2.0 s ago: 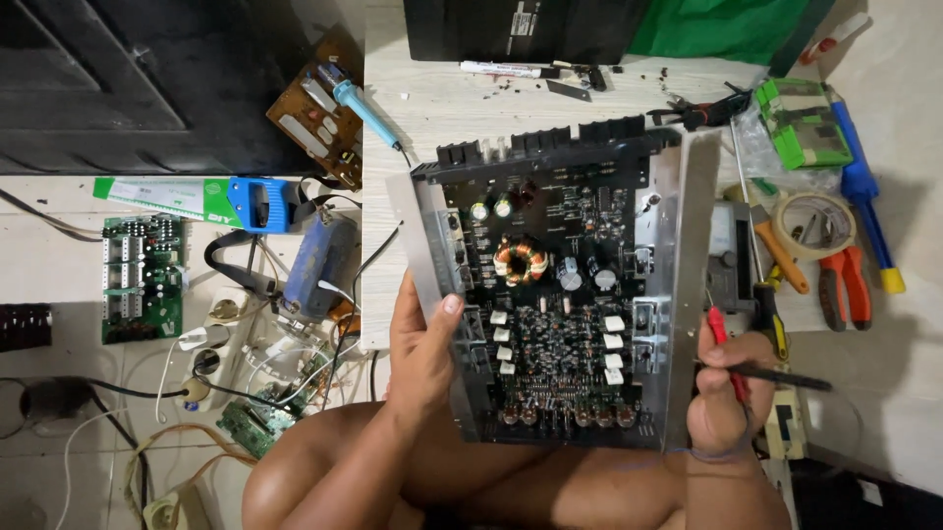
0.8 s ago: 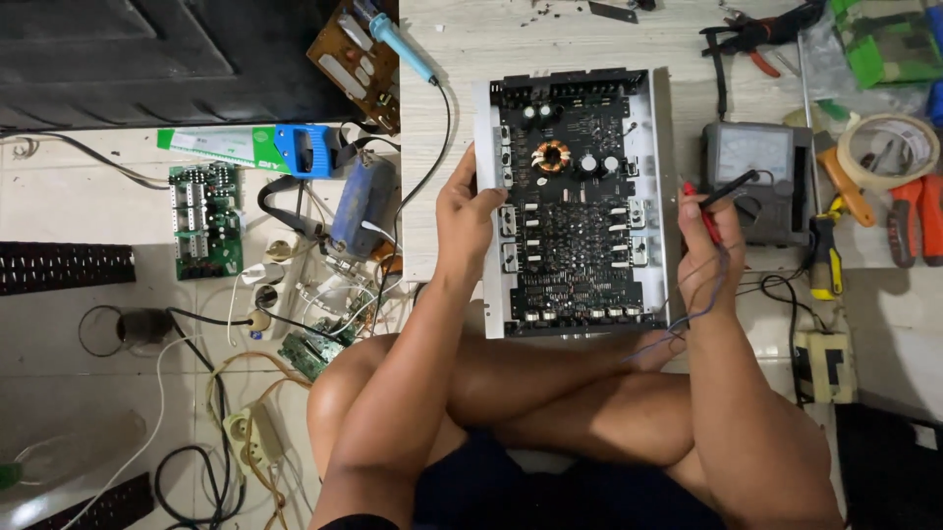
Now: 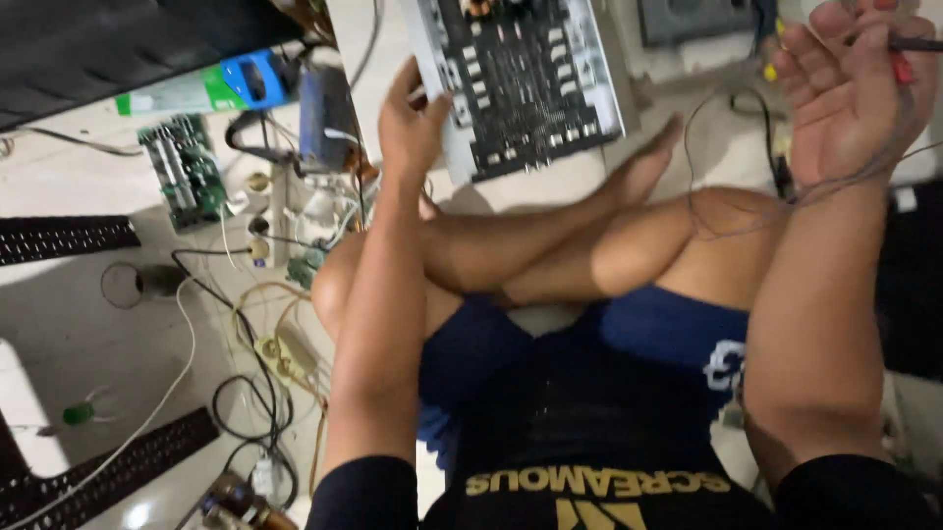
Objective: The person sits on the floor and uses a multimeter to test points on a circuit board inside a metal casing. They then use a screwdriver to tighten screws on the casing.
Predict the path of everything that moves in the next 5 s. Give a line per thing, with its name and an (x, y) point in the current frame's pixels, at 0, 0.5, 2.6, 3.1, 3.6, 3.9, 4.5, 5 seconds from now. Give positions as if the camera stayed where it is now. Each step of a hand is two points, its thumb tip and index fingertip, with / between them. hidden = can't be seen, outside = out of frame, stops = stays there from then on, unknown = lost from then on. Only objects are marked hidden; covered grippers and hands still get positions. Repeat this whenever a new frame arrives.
amplifier circuit board in metal casing: (519, 71) (504, 55) stops
red and black multimeter probes: (902, 56) (746, 173) hidden hidden hidden hidden (683, 163) (683, 163)
left hand: (447, 95)/(416, 58) (457, 117)/(412, 78) (450, 98)/(457, 89) (444, 100)/(452, 88) (443, 126)/(438, 82) (450, 82)/(445, 38) (455, 67)/(436, 68) (468, 122)/(443, 86)
right hand: (868, 24)/(862, 18) (740, 187)/(731, 184) outside unknown

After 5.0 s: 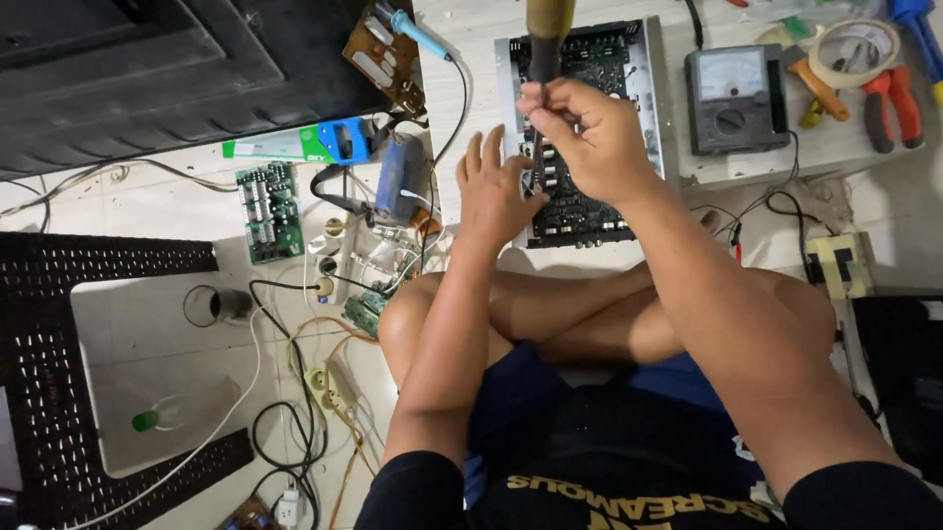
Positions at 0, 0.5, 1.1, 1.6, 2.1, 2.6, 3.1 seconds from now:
yellow and black screwdriver: (542, 74) (564, 91) (629, 69) outside outside outside (855, 91)
small metal clamp with screw: (533, 183) hidden hidden (536, 181) (532, 20) (526, 5) hidden
left hand: (546, 194)/(529, 162) (530, 193)/(528, 185) (536, 176)/(531, 181) (537, 175)/(532, 172) (531, 23)/(529, 24) (526, 10)/(523, 10) (531, 120)/(533, 112)
right hand: (527, 122)/(523, 106) (531, 124)/(536, 114) (590, 121)/(586, 103) (861, 47)/(876, 43) (881, 53)/(906, 41) (894, 52)/(915, 42) (768, 94)/(787, 90)

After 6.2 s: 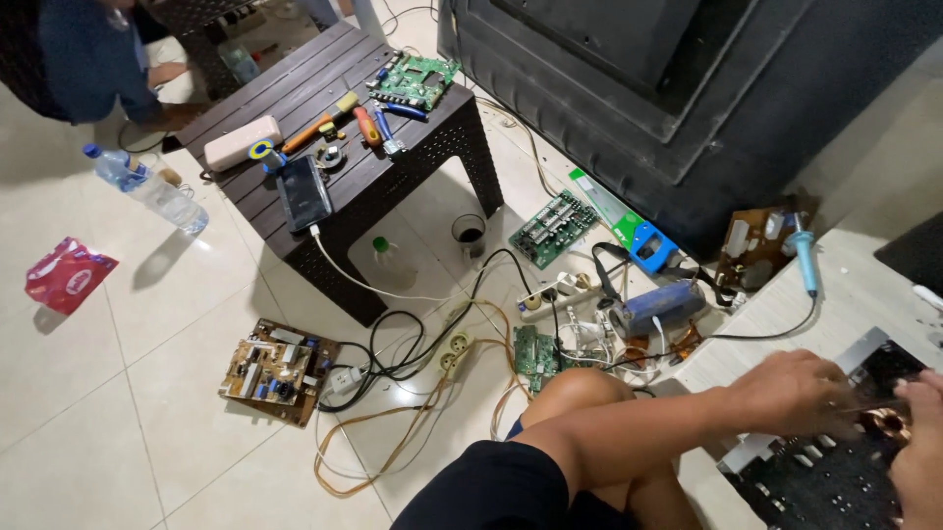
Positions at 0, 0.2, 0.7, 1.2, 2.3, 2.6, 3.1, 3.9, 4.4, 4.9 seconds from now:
yellow and black screwdriver: (888, 403) (913, 398) outside outside outside outside outside outside outside outside
small metal clamp with screw: (821, 423) (821, 423) (821, 423) (821, 423) (821, 423) (821, 423) (821, 427) outside outside outside
left hand: (849, 436)/(857, 406) (808, 414)/(823, 408) (829, 406)/(822, 402) (817, 428)/(833, 401) (815, 427)/(832, 410) (817, 431)/(827, 408) (821, 431)/(819, 412) outside/(942, 341) outside (899, 521)/outside
right hand: (896, 411)/(900, 387) (933, 384)/(925, 381) (929, 390)/outside outside outside outside outside outside outside outside

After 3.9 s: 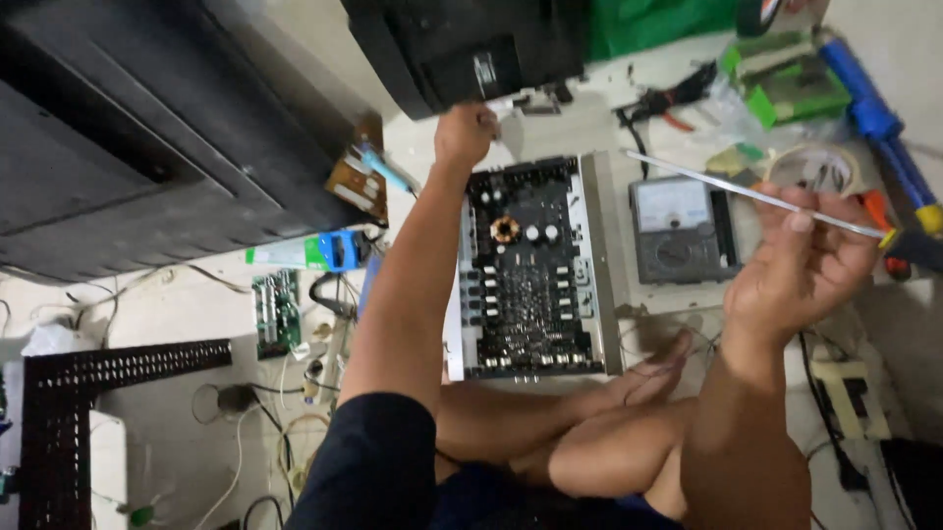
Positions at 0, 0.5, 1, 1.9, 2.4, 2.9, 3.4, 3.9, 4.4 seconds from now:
yellow and black screwdriver: (877, 234) (773, 233) (643, 244) (595, 224) (582, 209) (608, 230) (584, 238) (584, 239) (580, 253)
left hand: (486, 119)/(495, 126) (493, 132)/(479, 105) (540, 299)/(548, 260) (558, 298)/(574, 260) (573, 264)/(578, 234) (591, 258)/(588, 264) (591, 252)/(599, 238) (583, 249)/(586, 238) (594, 254)/(591, 242)
right hand: (801, 219)/(826, 209) (752, 235)/(770, 220) (603, 253)/(608, 244) (568, 248)/(571, 235) (557, 238)/(559, 230) (569, 176)/(571, 134) (627, 128)/(571, 142) (570, 176)/(564, 125) (633, 146)/(558, 155)

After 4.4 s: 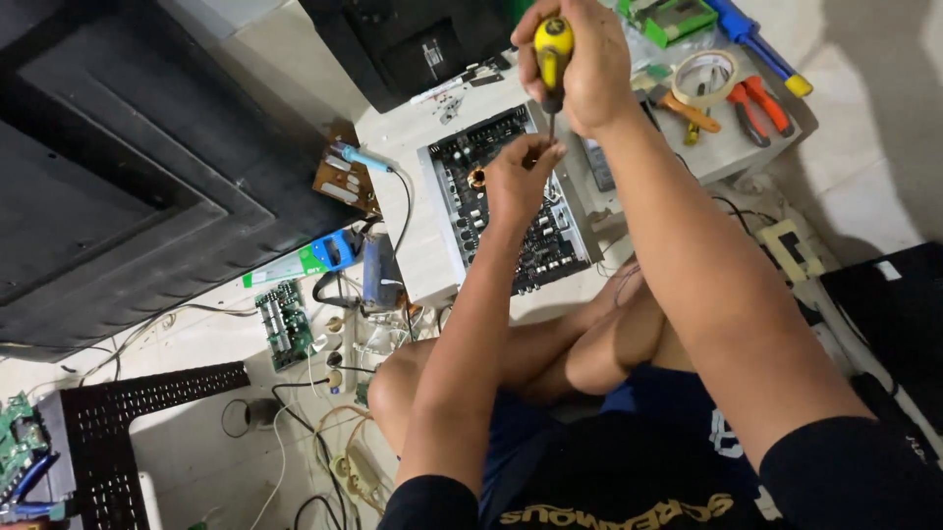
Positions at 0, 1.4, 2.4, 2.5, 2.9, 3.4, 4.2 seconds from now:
yellow and black screwdriver: (551, 100) (563, 105) (631, 75) (663, 64) (688, 89) (700, 78) (574, 147)
small metal clamp with screw: hidden hidden (547, 192) (538, 181) (454, 107) (454, 86) hidden
left hand: (561, 150)/(557, 145) (553, 202)/(545, 180) (548, 201)/(549, 194) (542, 190)/(540, 182) (458, 117)/(457, 111) (455, 91)/(455, 91) (555, 245)/(558, 207)
right hand: (567, 1)/(520, 35) (541, 131)/(551, 124) (597, 104)/(599, 86) (621, 94)/(628, 75) (655, 95)/(659, 89) (654, 91)/(658, 75) (560, 166)/(559, 167)

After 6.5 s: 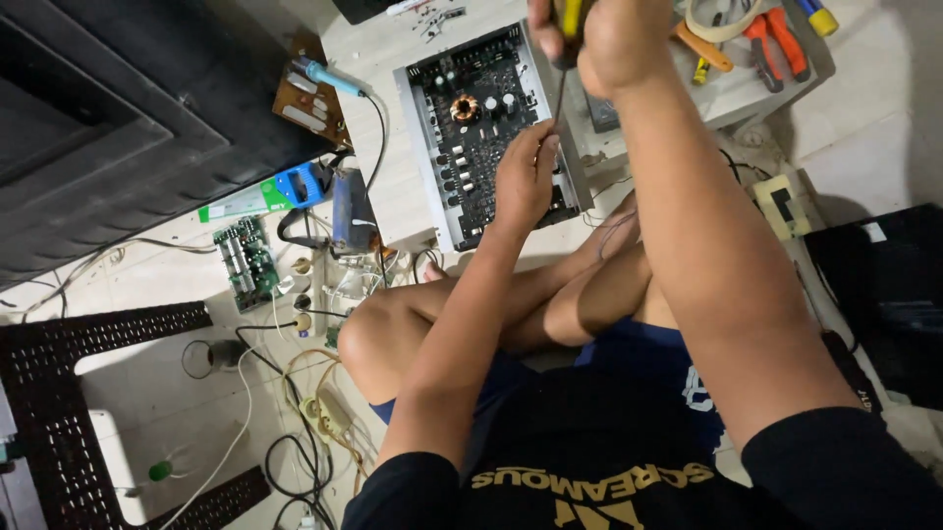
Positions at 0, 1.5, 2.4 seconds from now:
yellow and black screwdriver: hidden (552, 41) (571, 58)
left hand: (553, 141)/(552, 122) (552, 170)/(541, 142) (553, 165)/(528, 152)

